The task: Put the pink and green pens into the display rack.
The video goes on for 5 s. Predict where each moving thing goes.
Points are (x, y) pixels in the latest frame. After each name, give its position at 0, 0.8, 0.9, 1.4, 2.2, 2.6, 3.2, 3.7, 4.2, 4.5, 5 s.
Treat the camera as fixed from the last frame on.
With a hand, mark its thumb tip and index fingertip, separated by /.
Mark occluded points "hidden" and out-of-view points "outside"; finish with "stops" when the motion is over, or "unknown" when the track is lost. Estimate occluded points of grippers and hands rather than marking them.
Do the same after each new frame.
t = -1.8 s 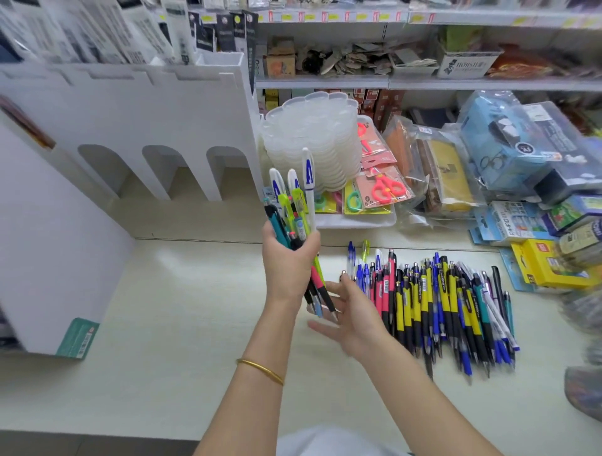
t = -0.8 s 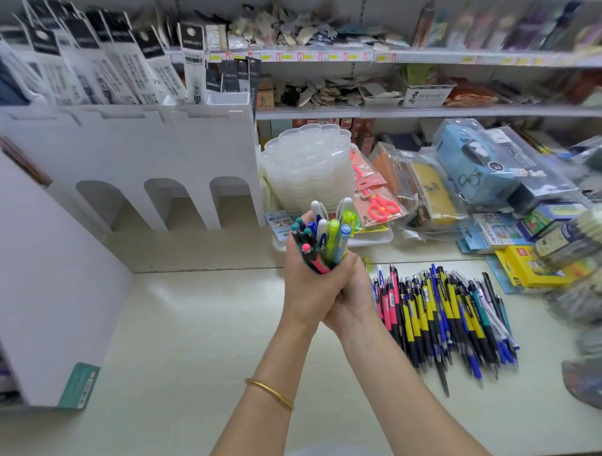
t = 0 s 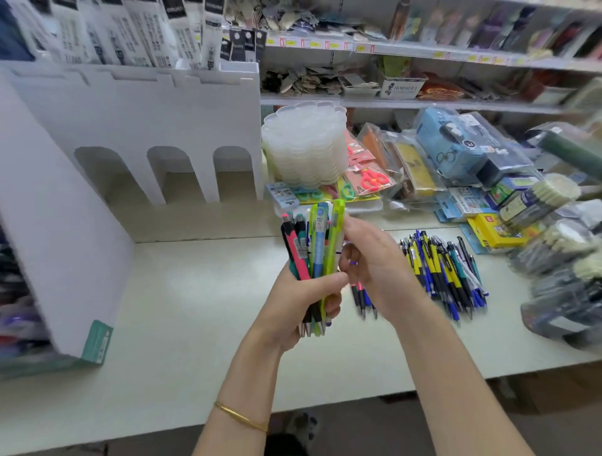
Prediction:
bunch of assorted pens: (311, 263) outside outside outside outside outside outside outside outside outside outside
white pens with blue clips: (276, 256) outside outside outside outside outside outside outside outside outside outside
lime green pens: (331, 249) outside outside outside outside outside outside outside outside outside outside
light blue pen: (320, 246) outside outside hidden hidden hidden outside outside outside outside outside
pink and black pens: (297, 259) outside outside outside outside outside outside outside outside outside outside
left hand: (349, 278)/(345, 269) outside outside outside outside outside outside outside outside outside outside
right hand: (338, 218)/(322, 228) (119, 441)/(130, 452) (70, 434)/(72, 449) outside outside outside outside outside outside outside outside

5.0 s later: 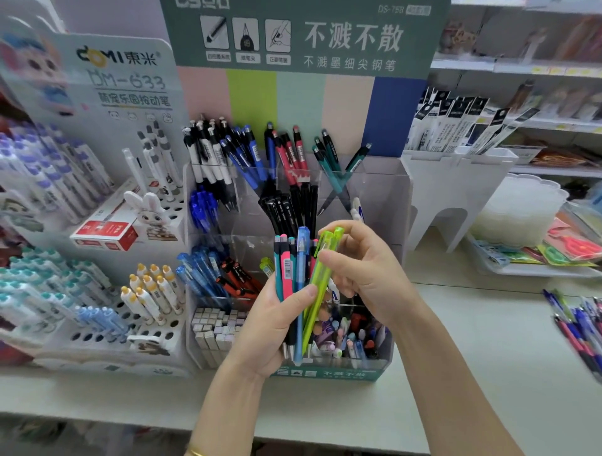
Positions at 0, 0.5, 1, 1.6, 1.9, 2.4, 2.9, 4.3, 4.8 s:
bunch of assorted pens: (291, 287) (285, 312) (185, 278) (197, 289) (200, 287) (145, 276) (131, 280) (163, 272) (205, 251)
lime green pens: (318, 282) (313, 307) (273, 275) (269, 275) (277, 282) stops
light blue pen: (301, 287) (293, 311) (193, 281) (204, 290) (208, 291) (235, 229) (198, 268) hidden hidden
teal and black pens: hidden hidden hidden (205, 276) (212, 280) (182, 277) (149, 273) (190, 265) (248, 258)
pink and black pens: (286, 277) (277, 303) (178, 275) (186, 282) (192, 284) (139, 270) (119, 277) (152, 269) (193, 247)
dark blue pen: hidden hidden hidden hidden hidden (158, 243) (147, 241) (178, 245) (223, 232)
left hand: (321, 287)/(318, 267) (316, 305)/(304, 280) (212, 274)/(207, 266) (215, 301)/(230, 284) (215, 307)/(224, 283) (168, 280)/(163, 275) (143, 291)/(162, 268) (176, 282)/(198, 270) (219, 249)/(228, 268)
right hand: (319, 252)/(318, 235) (308, 277)/(311, 271) (294, 248)/(293, 250) (272, 278)/(274, 268) (252, 247)/(252, 233) (263, 200)/(263, 199) (200, 255)/(208, 252) (175, 251)/(187, 239) (241, 223)/(243, 222)

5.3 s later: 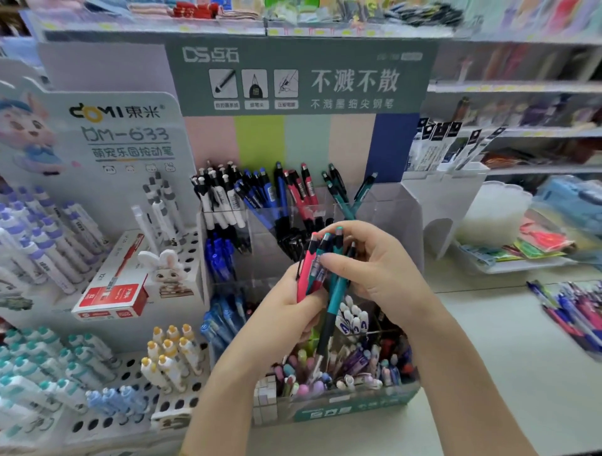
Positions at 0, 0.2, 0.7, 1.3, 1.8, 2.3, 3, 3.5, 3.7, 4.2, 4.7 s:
bunch of assorted pens: (309, 273) (323, 256) (313, 211) (313, 197) (311, 200) (310, 202) (300, 211) (281, 200) (299, 199) hidden hidden
teal and black pens: (335, 293) (352, 270) (403, 151) (364, 157) (364, 165) (344, 197) stops
pink and black pens: (306, 273) (320, 256) (311, 210) (309, 195) (307, 198) (306, 199) (297, 210) (324, 197) (311, 196) (310, 175) (303, 183)
dark blue pen: (287, 245) (296, 232) (318, 203) (317, 185) (314, 189) (313, 190) (305, 213) (285, 181) (304, 164) (258, 184) (229, 219)
left hand: (324, 285)/(333, 261) (344, 268)/(351, 248) (333, 219)/(330, 218) (332, 203)/(333, 203) (329, 203)/(331, 202) (329, 206)/(330, 205) (318, 217)/(328, 200) (293, 210)/(301, 207) (298, 209)/(310, 194) (268, 195)/(275, 194) (232, 212)/(248, 208)
right hand: (320, 258)/(314, 236) (345, 234)/(341, 229) (424, 121)/(425, 123) (370, 125)/(373, 127) (369, 135)/(375, 137) (349, 187)/(368, 151) (338, 194)/(345, 161) (324, 156)/(328, 161) (293, 180)/(297, 176) (298, 148)/(314, 152) (274, 167)/(276, 150)

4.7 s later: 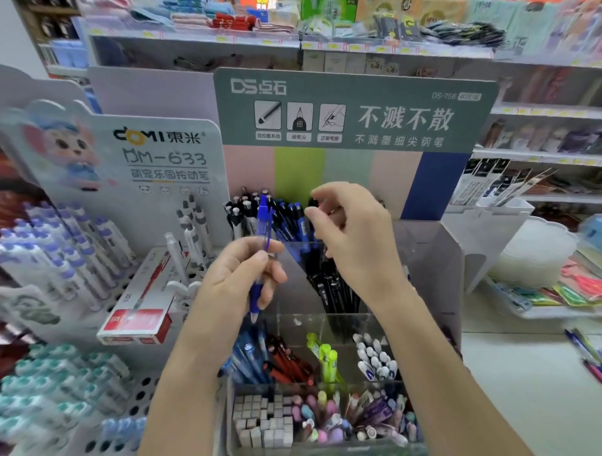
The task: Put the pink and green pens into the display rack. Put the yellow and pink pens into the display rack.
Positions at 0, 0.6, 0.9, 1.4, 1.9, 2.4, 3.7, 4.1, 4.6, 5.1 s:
dark blue pen: (260, 259) (269, 274) (253, 289) hidden hidden hidden hidden hidden hidden hidden
bunch of pink, blue and white pens: outside outside outside outside outside outside outside (593, 361) (587, 358) (596, 359)
slim lime green pen: hidden hidden hidden hidden hidden hidden (598, 338) (581, 338) (584, 339) (593, 340)
left hand: (263, 251)/(280, 249) (220, 294)/(229, 272) (217, 323)/(228, 300) (323, 367)/(339, 350) outside outside outside/(574, 351) outside/(568, 349) (596, 373)/(578, 358) outside/(594, 366)
right hand: (311, 207)/(314, 188) (264, 266)/(272, 265) (250, 293)/(265, 301) (349, 362)/(350, 365) outside outside outside outside outside outside

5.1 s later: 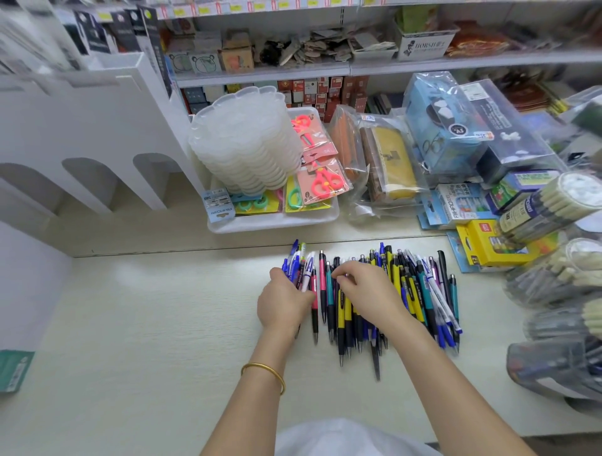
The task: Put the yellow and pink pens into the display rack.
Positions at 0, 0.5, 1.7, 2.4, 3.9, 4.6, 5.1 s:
bunch of pink, blue and white pens: (299, 273) (283, 256) (328, 225) (215, 338) outside outside outside
slim lime green pen: (302, 252) hidden (340, 191) (239, 318) outside outside outside
yellow and black pen: hidden (300, 250) (354, 220) (242, 308) outside outside outside
white pens with blue clips: hidden (279, 220) (327, 228) (201, 335) outside outside outside
left hand: (307, 287)/(287, 282) (307, 255)/(291, 246) (370, 247)/(334, 212) (253, 319)/(254, 310) outside outside outside
right hand: (341, 272)/(330, 268) (335, 268)/(325, 270) (337, 224)/(323, 216) (257, 279)/(238, 282) outside outside outside

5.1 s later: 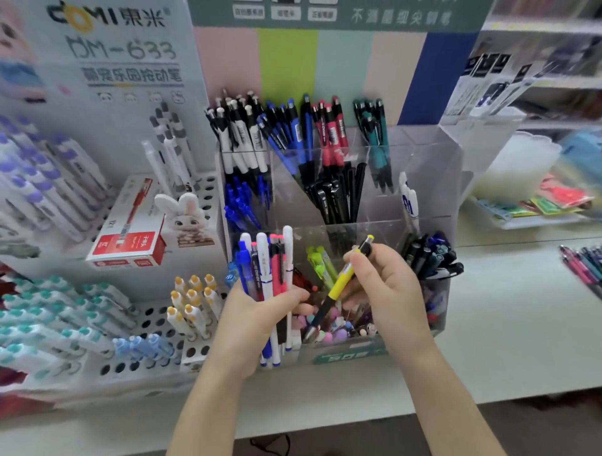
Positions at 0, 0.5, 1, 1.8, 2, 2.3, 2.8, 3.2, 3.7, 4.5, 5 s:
bunch of pink, blue and white pens: (267, 287) (298, 242) (384, 191) (387, 204) (379, 207) (382, 211) (395, 239) (401, 255) (404, 274) (389, 264) (391, 259)
yellow and black pen: (339, 287) (365, 226) (479, 91) (404, 139) stops
white pens with blue clips: (275, 282) (301, 237) (393, 174) (447, 184) (473, 185) (445, 211) (447, 248) (475, 269) (486, 253) (450, 156) (429, 178)
left hand: (305, 293)/(304, 285) (329, 249)/(329, 242) (418, 205)/(426, 193) (420, 218)/(425, 199) (408, 225)/(400, 211) (411, 232)/(413, 219) (440, 261)/(433, 255) (415, 277)/(413, 258) (415, 296)/(417, 278) (429, 268)/(416, 249) (433, 266)/(420, 262)
right hand: (349, 255)/(344, 266) (384, 194)/(392, 170) (512, 61)/(539, 31) (455, 134)/(443, 139) (451, 134)/(465, 138) (407, 183)/(413, 160) (435, 189)/(450, 207) (430, 219)/(428, 223) (473, 193)/(469, 205) (438, 140)/(447, 159) (413, 193)/(412, 201)

